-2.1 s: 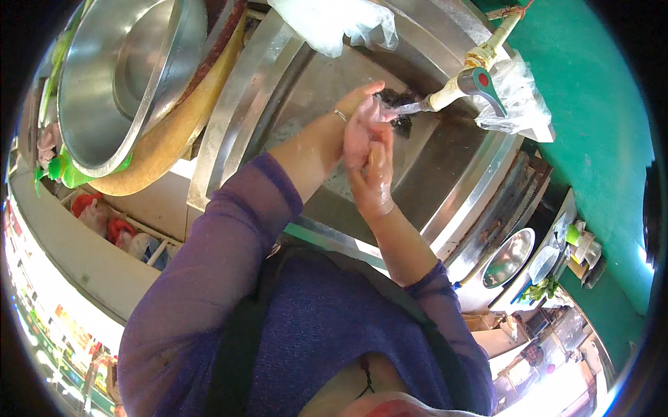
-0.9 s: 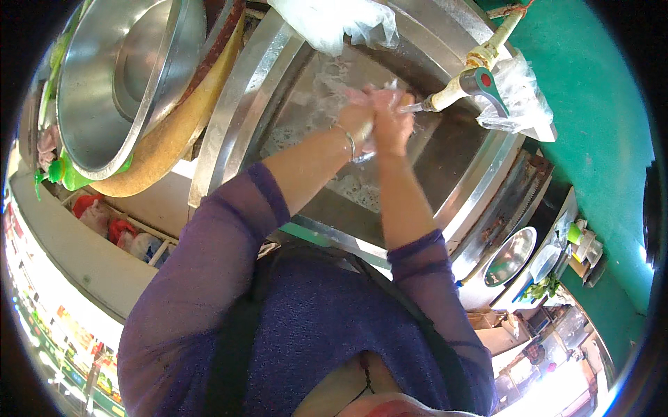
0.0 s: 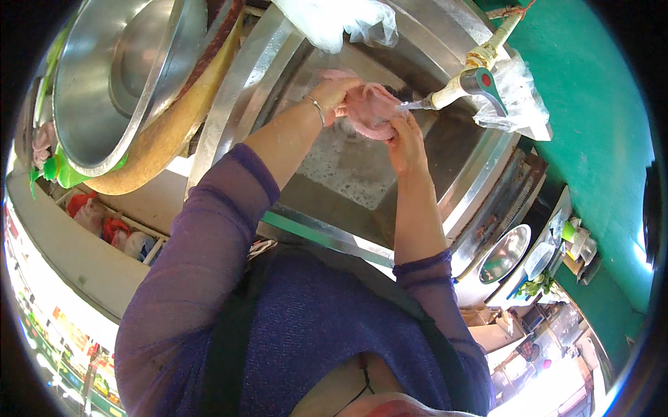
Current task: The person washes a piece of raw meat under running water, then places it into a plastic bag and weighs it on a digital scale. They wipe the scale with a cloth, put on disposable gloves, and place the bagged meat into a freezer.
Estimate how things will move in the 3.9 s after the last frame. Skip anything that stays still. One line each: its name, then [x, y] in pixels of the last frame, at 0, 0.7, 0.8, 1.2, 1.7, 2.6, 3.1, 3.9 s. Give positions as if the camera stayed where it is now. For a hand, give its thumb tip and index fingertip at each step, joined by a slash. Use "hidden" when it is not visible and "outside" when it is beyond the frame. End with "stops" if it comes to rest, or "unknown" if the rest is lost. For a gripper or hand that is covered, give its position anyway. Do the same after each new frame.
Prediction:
pink cloth: [369, 109] [373, 109] [372, 117] [382, 131] [376, 130] [381, 114] [378, 118] [370, 113]
left hand: [359, 81]/[364, 85] [378, 95]/[380, 94] [379, 94]/[378, 91] [364, 90]/[361, 86] [377, 109]/[392, 117] [384, 81]/[392, 91] [380, 98]/[385, 104] [359, 71]/[369, 90]
right hand: [395, 115]/[391, 108] [372, 143]/[377, 134] [373, 153]/[377, 140] [410, 163]/[417, 160] [411, 105]/[382, 95] [403, 94]/[399, 91] [390, 83]/[392, 80] [400, 99]/[390, 96]

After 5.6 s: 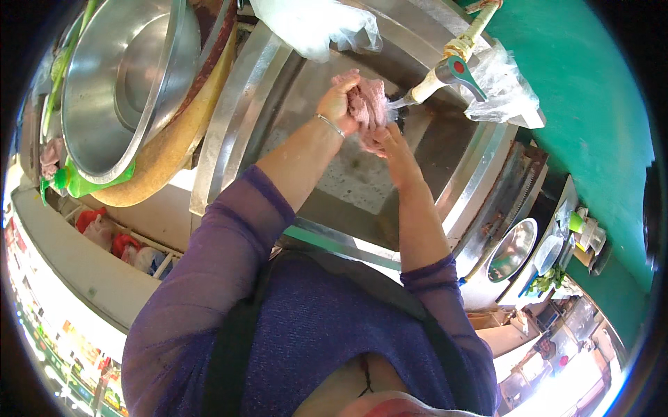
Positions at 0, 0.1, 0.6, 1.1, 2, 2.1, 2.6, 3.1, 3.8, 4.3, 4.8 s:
pink cloth: [368, 109] [372, 102] [373, 102] [367, 115] [357, 99] [372, 118] [373, 123] [367, 124] [374, 122] [376, 112] [349, 97]
left hand: [354, 74]/[357, 71] [358, 73]/[362, 71] [377, 78]/[382, 71] [372, 72]/[379, 69] [359, 94]/[368, 93] [366, 99]/[375, 99] [371, 99]/[372, 105] [365, 100]/[375, 105] [385, 124]/[390, 123] [377, 132]/[374, 131] [349, 88]/[369, 107]
right hand: [381, 127]/[370, 128] [383, 127]/[388, 113] [383, 129]/[374, 121] [379, 139]/[370, 122] [360, 113]/[363, 107] [376, 101]/[379, 98] [383, 96]/[383, 97] [383, 100]/[381, 95] [408, 107]/[382, 99] [383, 102]/[371, 105] [338, 92]/[345, 81]

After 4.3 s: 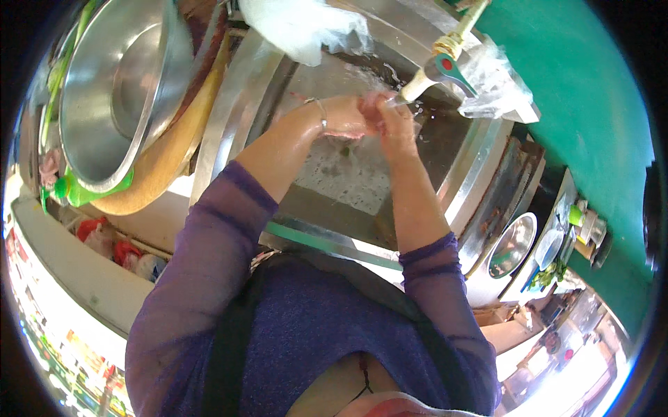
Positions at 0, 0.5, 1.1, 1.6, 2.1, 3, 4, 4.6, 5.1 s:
pink cloth: [369, 113] [343, 100] [363, 91] [344, 69] [364, 71] [358, 64] [366, 73] [365, 64] [363, 73]
left hand: [372, 133]/[368, 132] [342, 91]/[362, 108] [352, 73]/[386, 84] [356, 48]/[363, 57] [380, 52]/[383, 60] [379, 41]/[364, 55] [384, 54]/[377, 62] [388, 53]/[373, 48] [381, 64]/[368, 61]
right hand: [376, 103]/[364, 106] [331, 95]/[338, 84] [323, 96]/[335, 83] [352, 165]/[360, 157] [362, 189]/[362, 183] [360, 182]/[362, 175] [366, 195]/[366, 186] [361, 170]/[361, 163] [360, 192]/[362, 183]

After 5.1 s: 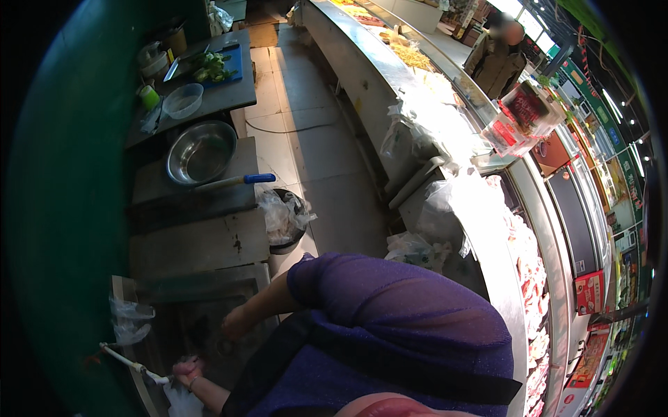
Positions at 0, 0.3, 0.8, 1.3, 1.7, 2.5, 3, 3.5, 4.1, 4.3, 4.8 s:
left hand: [176, 361]/[180, 370] [170, 364]/[175, 368] [164, 370]/[166, 364] [164, 370]/[170, 373] [166, 370]/[172, 376] [170, 365]/[174, 363] [168, 361]/[171, 359] [170, 362]/[173, 364] [173, 367]/[176, 365] [179, 366]/[184, 369] [188, 374]/[186, 352]
right hand: [240, 334]/[236, 334] [238, 335]/[234, 337] [238, 335]/[235, 334] [239, 336]/[236, 335] [239, 338]/[236, 336] [237, 333]/[236, 331] [238, 332]/[237, 330] [240, 330]/[238, 327] [252, 336]/[243, 335] [243, 330]/[232, 333] [213, 359]/[187, 348]

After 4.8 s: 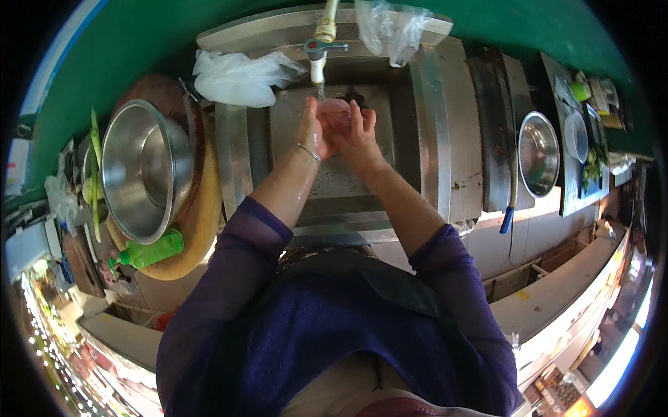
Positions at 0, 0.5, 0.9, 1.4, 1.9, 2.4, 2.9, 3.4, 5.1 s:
pink cloth: [335, 117] [335, 112] [320, 104] [316, 108] [328, 123] [316, 103] [319, 110] [323, 118] [305, 109]
left hand: [310, 98]/[348, 104] [311, 101]/[344, 105] [311, 97]/[325, 93] [320, 98]/[330, 97] [322, 108]/[331, 106] [293, 83]/[304, 78] [298, 87]/[304, 77] [297, 114]/[326, 116] [287, 53]/[286, 31]
right hand: [335, 140]/[352, 105] [337, 116]/[337, 103] [317, 131]/[313, 122] [314, 116]/[315, 107] [327, 110]/[324, 107] [339, 150]/[338, 124] [314, 138]/[326, 94] [326, 118]/[326, 105] [313, 108]/[321, 105]

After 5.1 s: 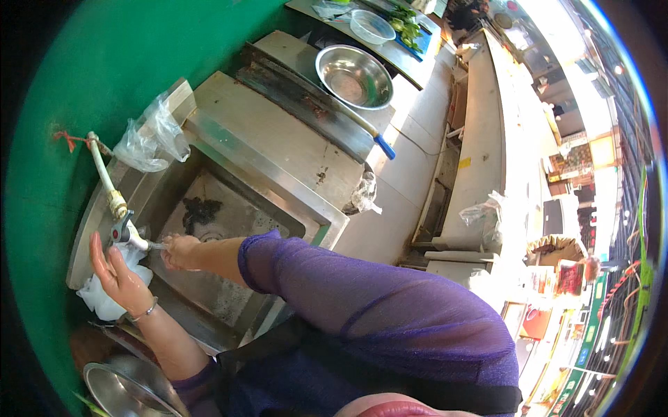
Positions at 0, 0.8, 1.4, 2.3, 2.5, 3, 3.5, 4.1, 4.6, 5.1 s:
pink cloth: [170, 253] [166, 241] [161, 246] [195, 274] [192, 278] [193, 268] [193, 260] [219, 270] [214, 262] [214, 280]
left hand: [109, 250]/[95, 235] [132, 203]/[129, 212] [134, 214]/[132, 211] [170, 277]/[173, 261] [167, 278]/[170, 264] [168, 260]/[170, 258] [182, 255]/[183, 256] [161, 274]/[181, 253] [235, 270]/[198, 258] [210, 289]/[227, 276]
right hand: [174, 246]/[175, 238] [165, 233]/[170, 233] [160, 253]/[165, 246] [199, 273]/[196, 268] [199, 261]/[192, 269] [220, 287]/[190, 261] [195, 241]/[193, 253] [208, 247]/[212, 255] [199, 249]/[204, 257] [197, 224]/[183, 241]

